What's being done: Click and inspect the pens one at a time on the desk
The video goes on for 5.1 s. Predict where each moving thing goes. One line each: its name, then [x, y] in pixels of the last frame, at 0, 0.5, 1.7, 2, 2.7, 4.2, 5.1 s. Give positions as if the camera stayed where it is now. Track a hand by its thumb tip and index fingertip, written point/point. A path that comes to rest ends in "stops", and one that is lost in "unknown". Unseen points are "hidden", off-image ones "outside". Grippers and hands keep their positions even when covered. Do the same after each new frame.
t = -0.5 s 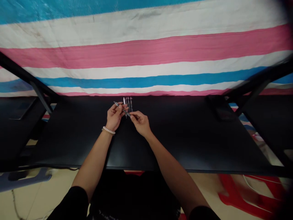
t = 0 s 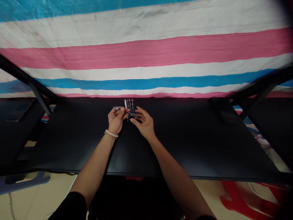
black and clear click pen: [125, 112] [126, 111] [124, 112] [125, 112] [115, 120] [119, 132] [123, 129]
black and clear click pen: [133, 106] [133, 106] [133, 106] [133, 106] [133, 106] [138, 108] [125, 112]
left hand: [125, 108]/[122, 108] [125, 107]/[123, 109] [123, 107]/[121, 108] [123, 107]/[121, 109] [105, 106]/[110, 111] [120, 115]/[120, 115] [122, 106]/[122, 109]
right hand: [132, 117]/[133, 112] [133, 117]/[134, 113] [133, 116]/[133, 116] [134, 116]/[132, 120] [135, 116]/[134, 115] [140, 113]/[140, 112] [133, 115]/[133, 114]

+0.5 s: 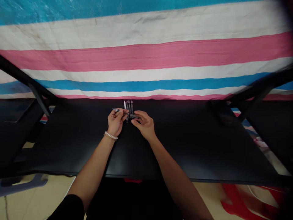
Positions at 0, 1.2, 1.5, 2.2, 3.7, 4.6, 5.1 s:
black and clear click pen: [125, 113] [124, 114] [124, 114] [115, 122] [118, 134] [122, 131] [122, 131]
black and clear click pen: [132, 108] [132, 108] [132, 108] [132, 108] [138, 110] [124, 114] [126, 114]
left hand: [124, 109]/[122, 110] [122, 109]/[121, 110] [122, 109]/[121, 111] [105, 108]/[109, 112] [120, 117]/[120, 116] [122, 108]/[121, 111] [123, 109]/[122, 111]
right hand: [132, 119]/[133, 115] [133, 118]/[132, 118] [133, 118]/[131, 122] [134, 118]/[133, 117] [140, 115]/[140, 114] [133, 117]/[133, 116] [132, 119]/[134, 113]

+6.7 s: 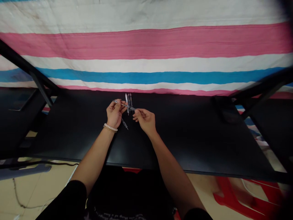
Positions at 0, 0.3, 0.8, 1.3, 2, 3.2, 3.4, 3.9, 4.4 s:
black and clear click pen: [126, 106] [125, 106] [124, 106] [110, 112] [112, 114] [124, 120] stops
black and clear click pen: [131, 101] [131, 101] [131, 101] [131, 101] [131, 101] [138, 103] [129, 105] stops
left hand: [120, 99]/[120, 101] [120, 99]/[121, 101] [120, 99]/[121, 99] [95, 98]/[104, 102] [108, 101]/[110, 105] [118, 104]/[114, 105] [121, 100]/[119, 100] [122, 101]/[120, 104] [122, 101]/[120, 104]
right hand: [134, 110]/[133, 111] [134, 110]/[134, 111] [134, 111]/[133, 113] [135, 110]/[133, 115] [133, 112]/[132, 110] [139, 108]/[140, 107] [134, 111]/[132, 110] [134, 110]/[131, 114] [133, 111]/[132, 108]

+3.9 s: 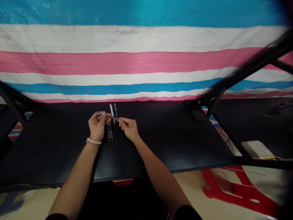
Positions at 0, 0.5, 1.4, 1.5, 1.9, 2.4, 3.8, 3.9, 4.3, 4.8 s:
black and clear click pen: [109, 116] [109, 116] [109, 117] [110, 117] [109, 117] [108, 117] [90, 125] [92, 126] [103, 125] hidden
left hand: [105, 111]/[104, 114] [105, 111]/[104, 114] [104, 111]/[104, 114] [106, 111]/[105, 114] [104, 111]/[104, 113] [104, 111]/[104, 113] [75, 113]/[83, 116] [79, 112]/[85, 116] [100, 114]/[100, 113] [112, 124]/[110, 113]

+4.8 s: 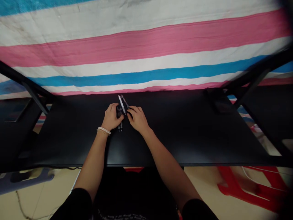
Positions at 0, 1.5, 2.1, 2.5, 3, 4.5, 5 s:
black and clear click pen: [126, 103] [118, 106] [119, 107] [115, 105] [116, 107] [105, 113] [101, 118]
left hand: [122, 115]/[120, 105] [116, 102]/[116, 105] [115, 102]/[116, 104] [107, 101]/[108, 103] [111, 101]/[112, 103] [91, 99]/[101, 108] [93, 102]/[97, 106]

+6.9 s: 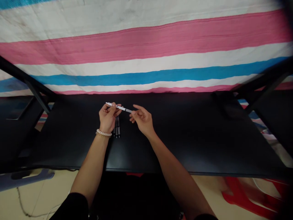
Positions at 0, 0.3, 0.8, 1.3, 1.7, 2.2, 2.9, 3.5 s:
white click pen: [119, 108] [121, 108] [118, 108] [122, 109] [119, 108] [120, 108] [119, 108] [100, 115]
left hand: [116, 102]/[114, 106] [116, 102]/[114, 105] [110, 101]/[110, 105] [118, 103]/[116, 105] [115, 102]/[114, 105] [115, 102]/[115, 105] [116, 102]/[115, 104] [86, 102]/[93, 105]
right hand: [130, 113]/[129, 110] [133, 109]/[130, 110] [132, 111]/[131, 112] [130, 112]/[131, 113] [130, 113]/[131, 110] [130, 113]/[129, 113] [129, 115]/[127, 116] [131, 114]/[131, 116]

